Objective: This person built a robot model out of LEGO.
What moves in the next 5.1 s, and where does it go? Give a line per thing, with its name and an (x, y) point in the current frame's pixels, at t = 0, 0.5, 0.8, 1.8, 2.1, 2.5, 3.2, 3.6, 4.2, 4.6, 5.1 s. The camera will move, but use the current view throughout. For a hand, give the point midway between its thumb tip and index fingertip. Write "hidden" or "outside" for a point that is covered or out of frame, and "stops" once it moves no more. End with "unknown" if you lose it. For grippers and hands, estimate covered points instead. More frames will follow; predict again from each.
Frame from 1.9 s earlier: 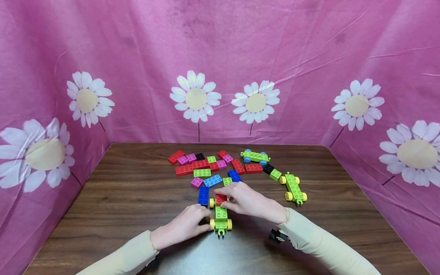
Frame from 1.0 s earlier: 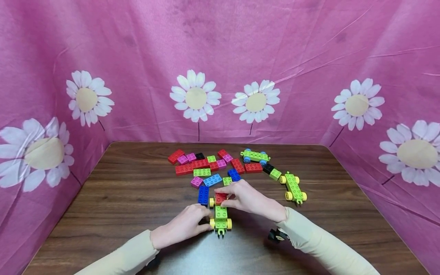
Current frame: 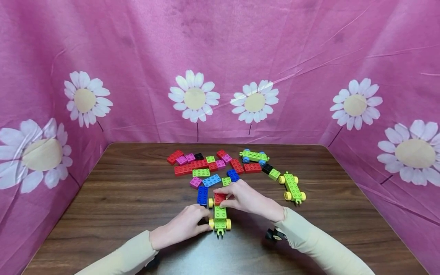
small red square brick: (219, 199) (219, 199) (219, 199) (222, 202) (220, 206) (217, 210) (202, 205) (185, 196) (176, 190) stops
green toy car with stacked bricks and yellow wheels: (220, 215) (220, 215) (220, 215) (217, 218) (215, 221) (210, 220) (197, 212) (181, 203) (172, 198) stops
dark blue rectangular brick: (202, 196) (202, 196) (202, 196) (202, 196) (202, 196) (202, 196) (201, 192) (197, 187) (193, 188) stops
left hand: (216, 227) (215, 227) (215, 227) (210, 223) (208, 220) (206, 222) (191, 217) (175, 208) (166, 202) stops
right hand: (220, 201) (220, 200) (220, 201) (226, 203) (225, 208) (222, 214) (220, 209) (238, 194) (288, 180) (299, 184) (294, 192)

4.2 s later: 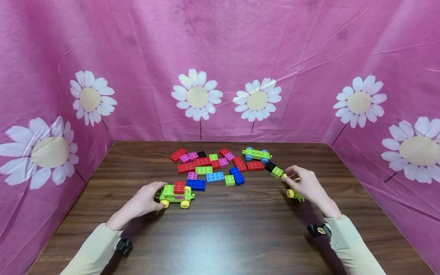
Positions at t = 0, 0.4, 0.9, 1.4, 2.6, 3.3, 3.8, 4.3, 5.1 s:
green car base with yellow wheels: (296, 188) (295, 186) (291, 190) (277, 199) (243, 209) (228, 215) (221, 217) stops
left hand: (169, 199) (169, 199) (169, 199) (169, 200) (191, 200) (213, 216) (213, 219) stops
right hand: (290, 178) (301, 182) (297, 190) (284, 200) (248, 211) (230, 218) (222, 218) (234, 165) (232, 156)

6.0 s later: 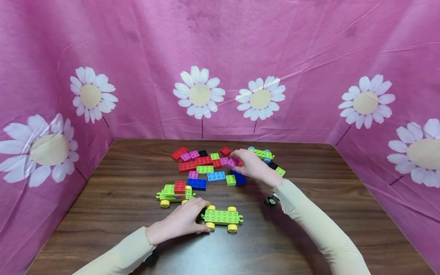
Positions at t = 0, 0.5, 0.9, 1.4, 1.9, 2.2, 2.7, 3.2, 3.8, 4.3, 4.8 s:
small pink square brick: (233, 163) (229, 199) (230, 216) stops
right hand: (236, 164) (231, 201) (231, 218) (230, 217) (230, 217) (229, 218) (229, 219) (228, 217) (214, 171) (209, 169) (209, 175)

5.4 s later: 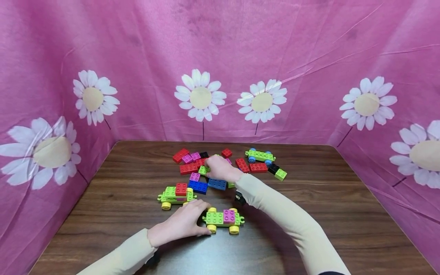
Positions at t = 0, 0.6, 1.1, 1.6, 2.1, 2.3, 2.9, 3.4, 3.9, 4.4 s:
lime green rectangular brick: (206, 170) (214, 176) (220, 199) (224, 212) (227, 214) (226, 214) stops
right hand: (210, 175) (217, 179) (223, 203) (226, 216) (228, 217) stops

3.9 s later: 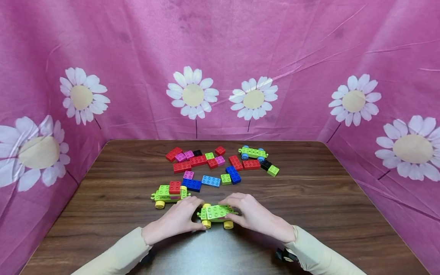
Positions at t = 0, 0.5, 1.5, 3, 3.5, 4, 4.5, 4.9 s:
small red square brick: (220, 150) (220, 150) (220, 150) (220, 150) (219, 150) (221, 151) (227, 150) (228, 169)
right hand: (225, 214) (225, 213) (225, 214) (226, 149) (224, 150) (226, 152) (233, 153) (234, 172)

